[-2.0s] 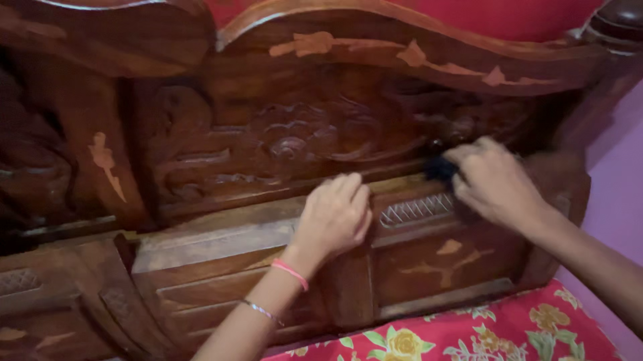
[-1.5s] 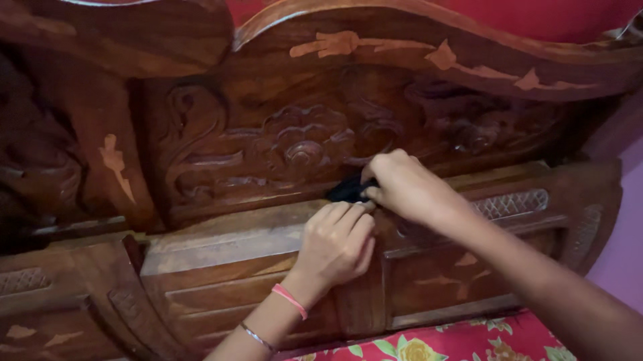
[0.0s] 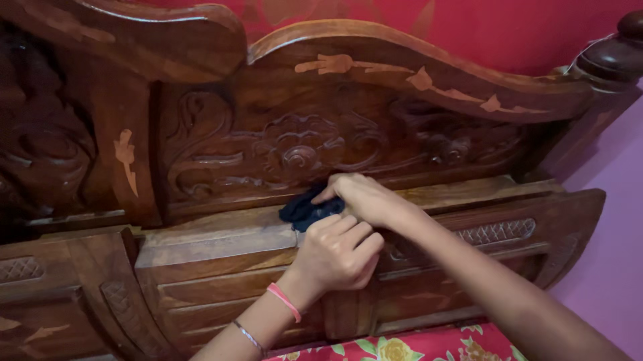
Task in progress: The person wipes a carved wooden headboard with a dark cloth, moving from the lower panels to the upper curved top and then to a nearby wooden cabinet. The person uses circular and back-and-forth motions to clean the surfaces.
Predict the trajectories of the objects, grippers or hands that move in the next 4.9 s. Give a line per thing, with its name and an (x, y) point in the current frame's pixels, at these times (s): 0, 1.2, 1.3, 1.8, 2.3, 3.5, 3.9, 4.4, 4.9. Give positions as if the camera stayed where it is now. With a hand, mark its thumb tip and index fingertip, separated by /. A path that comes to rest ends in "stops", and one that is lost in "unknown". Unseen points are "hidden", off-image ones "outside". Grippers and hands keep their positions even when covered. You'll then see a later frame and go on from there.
dark blue cloth: (309, 209) (313, 211) (302, 213) (247, 227) (158, 253) (270, 261) (292, 238) outside outside
hinged wooden headboard panel with lattice carving: (472, 266) (454, 262) (450, 258) (428, 256) (414, 270) (442, 273) (442, 273) hidden hidden
left hand: (374, 248)/(368, 247) (375, 253)/(371, 249) (374, 253)/(371, 245) (371, 256)/(365, 233) (359, 265)/(361, 239) (203, 238)/(192, 217) (157, 223)/(141, 206) (203, 102)/(161, 48) outside
right hand: (341, 212)/(316, 197) (337, 201)/(323, 194) (320, 206)/(307, 197) (262, 231)/(241, 224) (177, 265)/(160, 255) (294, 234)/(268, 237) (304, 183)/(292, 198) outside outside

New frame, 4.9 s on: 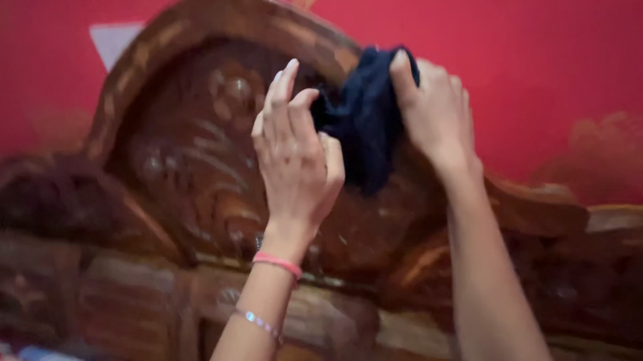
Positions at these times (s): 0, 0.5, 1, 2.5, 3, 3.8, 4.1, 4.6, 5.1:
dark blue cloth: (366, 115) (488, 194) (268, 67) (125, 91) outside outside outside outside outside
left hand: (323, 129)/(312, 86) (224, 14)/(230, 50) (243, 53)/(239, 56) (131, 125)/(131, 82) outside outside outside outside outside
right hand: (402, 55)/(409, 82) (502, 138)/(511, 119) (252, 41)/(280, 56) (110, 85)/(126, 69) outside outside outside outside outside

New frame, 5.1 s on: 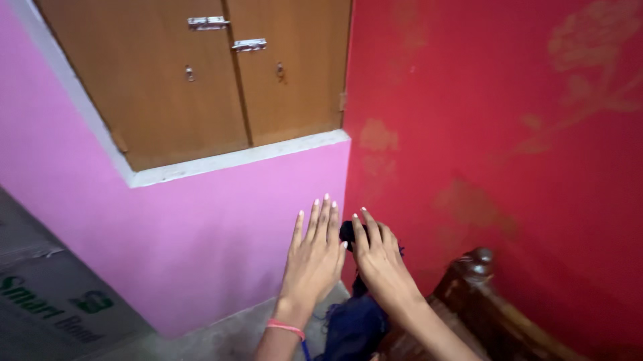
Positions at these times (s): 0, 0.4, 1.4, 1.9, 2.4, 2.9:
dark blue cloth: (354, 246) (312, 248) (280, 215) (286, 218) (290, 226) (325, 231)
left hand: (344, 242)/(333, 203) (304, 245)/(299, 205) (260, 202)/(249, 158) (268, 195)/(253, 158) (268, 201)/(256, 159) (308, 205)/(305, 164)
right hand: (365, 252)/(360, 213) (316, 248)/(317, 215) (280, 203)/(274, 168) (278, 203)/(280, 171) (299, 209)/(287, 168) (327, 206)/(333, 172)

